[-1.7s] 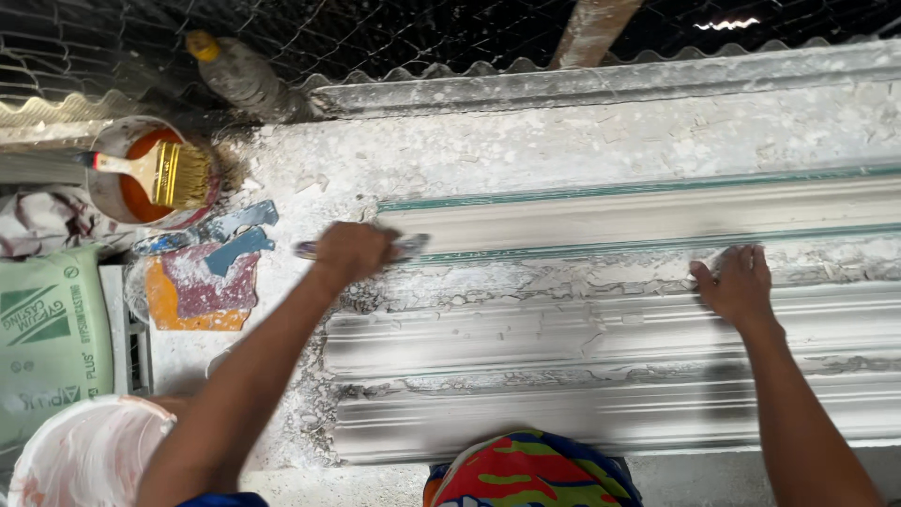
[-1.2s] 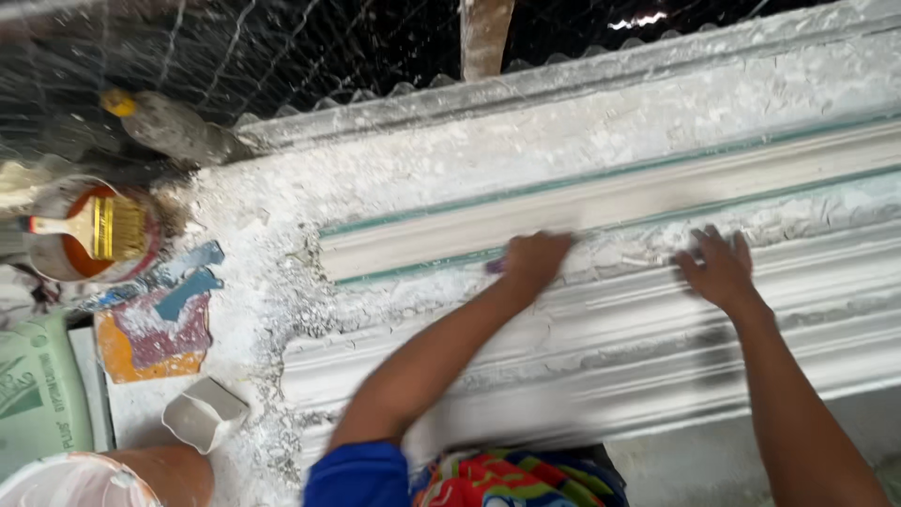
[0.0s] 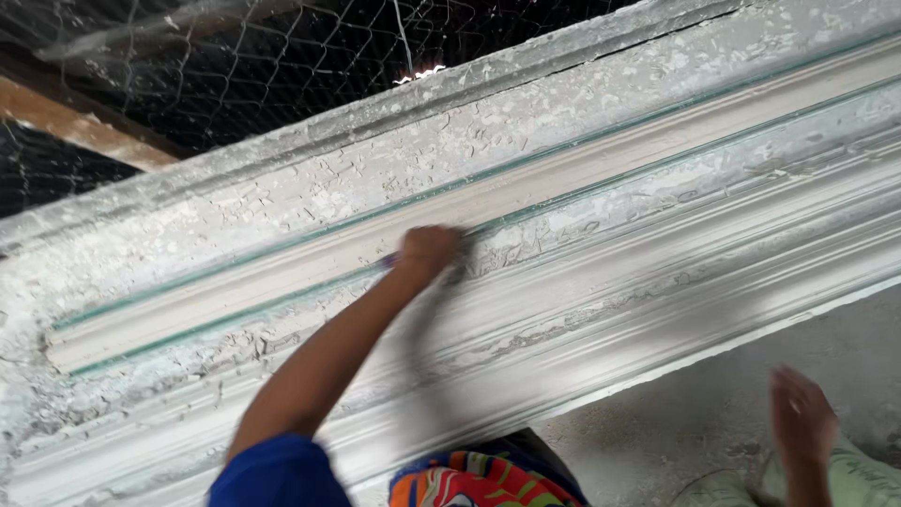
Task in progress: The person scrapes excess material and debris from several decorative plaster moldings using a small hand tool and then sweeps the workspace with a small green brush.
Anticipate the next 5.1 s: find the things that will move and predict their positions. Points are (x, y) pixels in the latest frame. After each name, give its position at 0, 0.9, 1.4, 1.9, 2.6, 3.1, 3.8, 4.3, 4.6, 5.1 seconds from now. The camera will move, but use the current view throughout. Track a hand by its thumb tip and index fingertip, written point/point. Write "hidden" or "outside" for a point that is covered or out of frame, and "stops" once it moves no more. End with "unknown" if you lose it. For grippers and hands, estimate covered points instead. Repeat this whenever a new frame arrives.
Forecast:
metal scraper with purple handle: (427, 249) (688, 161) (577, 205) (657, 179) (737, 144) (834, 100) (809, 127) outside (888, 94) outside
left hand: (447, 251)/(449, 253) (702, 158)/(701, 168) (586, 212)/(604, 201) (673, 182)/(676, 180) (754, 149)/(747, 147) (876, 89)/(849, 96) (818, 130)/(819, 125) outside outside/(896, 108) outside
right hand: (779, 388)/(780, 377) (736, 195)/(737, 182) (767, 169)/(774, 157) (774, 168)/(768, 161) outside outside outside outside outside outside

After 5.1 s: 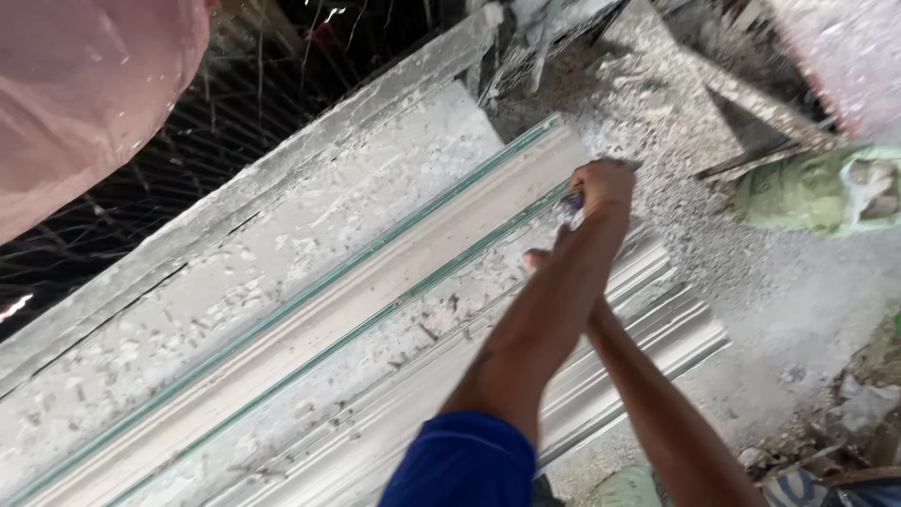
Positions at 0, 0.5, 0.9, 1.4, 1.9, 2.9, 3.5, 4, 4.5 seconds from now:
metal scraper with purple handle: (602, 183) (338, 349) outside outside outside outside outside outside outside
left hand: (610, 186)/(610, 190) (360, 349)/(362, 336) outside outside outside outside outside outside outside
right hand: (560, 249)/(566, 228) (531, 237)/(560, 227) (425, 338)/(414, 322) outside outside outside outside unknown

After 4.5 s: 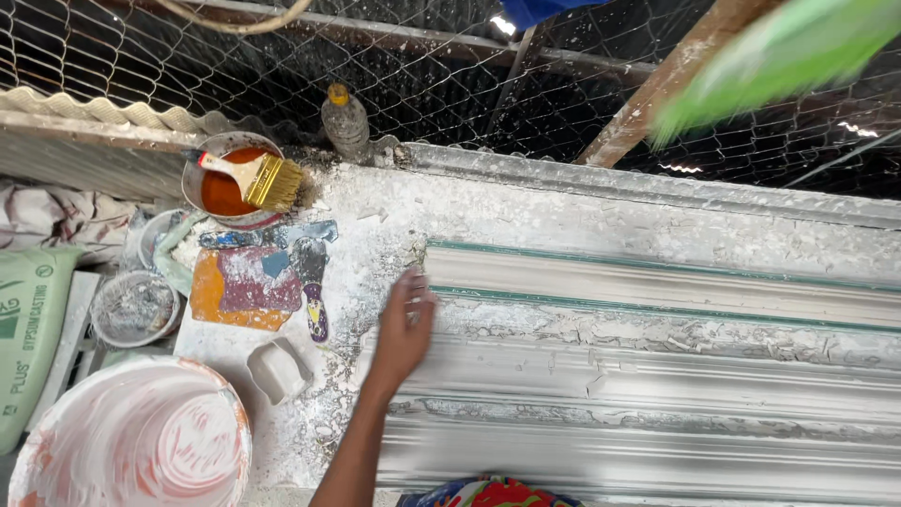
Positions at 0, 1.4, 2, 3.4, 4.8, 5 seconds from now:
small green hand brush: (788, 59) (442, 199) (574, 215) (557, 273) (627, 288) (722, 315)
left hand: (431, 310)/(416, 277) (459, 221)/(457, 216) (579, 233)/(576, 236) (572, 295)/(560, 265) (646, 320)/(640, 283) (758, 349)/(729, 330)
right hand: (790, 115)/(787, 89) (588, 307)/(625, 280) (588, 310)/(624, 284) (762, 356)/(746, 331) (886, 353)/(875, 339) (872, 326)/(864, 316)

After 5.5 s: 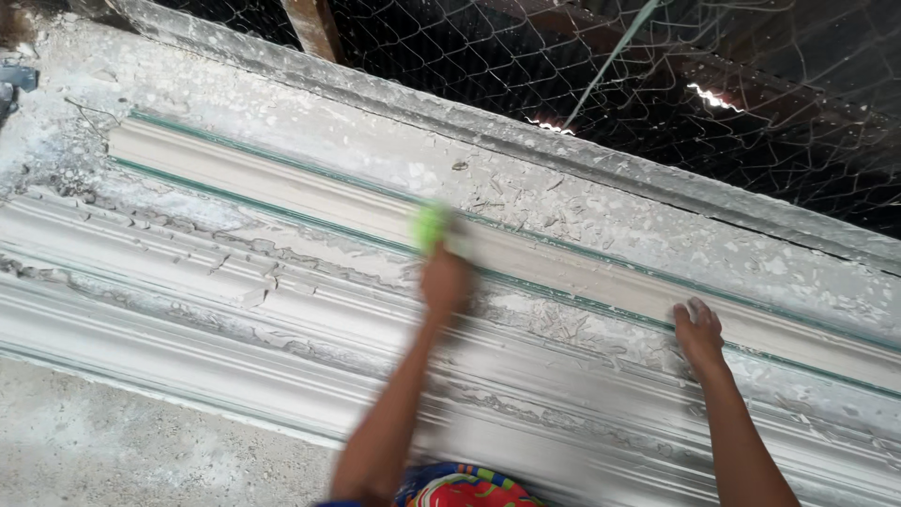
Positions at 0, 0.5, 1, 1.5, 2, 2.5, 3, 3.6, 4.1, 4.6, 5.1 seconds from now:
small green hand brush: (432, 230) (317, 125) (342, 130) (529, 177) (660, 240) (743, 249) (716, 298) (707, 342) (695, 324) (770, 348) (737, 275)
left hand: (454, 265)/(443, 242) (324, 142)/(300, 102) (368, 148)/(362, 157) (535, 186)/(518, 184) (660, 231)/(644, 219) (739, 241)/(727, 225) (711, 293)/(703, 286) (705, 350)/(692, 329) (709, 363)/(690, 335) (791, 373)/(766, 350) (755, 289)/(746, 269)
right hand: (677, 306)/(693, 303) (685, 285)/(712, 288) (673, 287)/(709, 291) (675, 287)/(700, 295) (726, 306)/(728, 307) (785, 342)/(840, 327) (788, 340)/(844, 323) (868, 411)/(856, 395) outside outside outside

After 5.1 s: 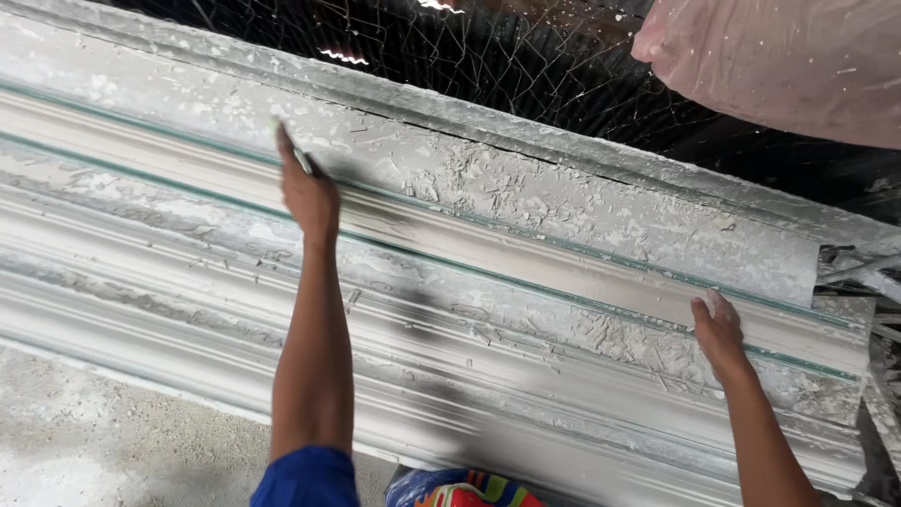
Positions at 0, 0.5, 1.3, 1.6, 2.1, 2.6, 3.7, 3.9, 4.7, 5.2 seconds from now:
small green hand brush: (296, 152) (383, 145) (522, 176) (667, 196) (752, 269) (840, 293) (771, 248) (538, 234) (526, 248) (888, 385)
left hand: (333, 171)/(315, 149) (400, 168)/(394, 167) (531, 193)/(530, 180) (653, 218)/(650, 224) (743, 264)/(732, 269) (843, 287)/(832, 298) (767, 267)/(756, 279) (566, 229)/(520, 231) (538, 261)/(503, 246) (879, 385)/(856, 346)
right hand: (693, 297)/(708, 292) (666, 259)/(698, 267) (649, 271)/(677, 274) (685, 332)/(692, 324) (887, 309)/(888, 306) outside/(892, 325) outside outside outside outside/(878, 371)

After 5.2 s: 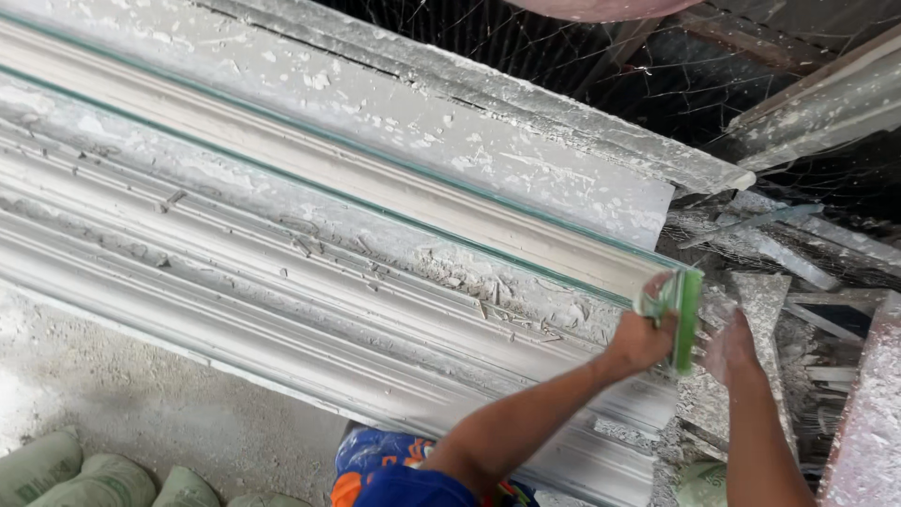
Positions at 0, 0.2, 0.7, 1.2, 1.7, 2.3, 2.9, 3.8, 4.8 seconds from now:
small green hand brush: (676, 315) (481, 206) (593, 296) (577, 247) (711, 302) (676, 286) (304, 301) outside outside
left hand: (663, 314)/(659, 278) (474, 233)/(482, 230) (593, 337)/(586, 290) (584, 293)/(595, 243) (687, 323)/(723, 294) (656, 316)/(661, 270) (279, 314)/(297, 320) outside outside
right hand: (740, 311)/(715, 319) (739, 346)/(732, 344) (694, 329)/(664, 328) (734, 339)/(714, 333) (744, 352)/(722, 348) (738, 358)/(738, 359) (453, 308)/(469, 274) outside outside

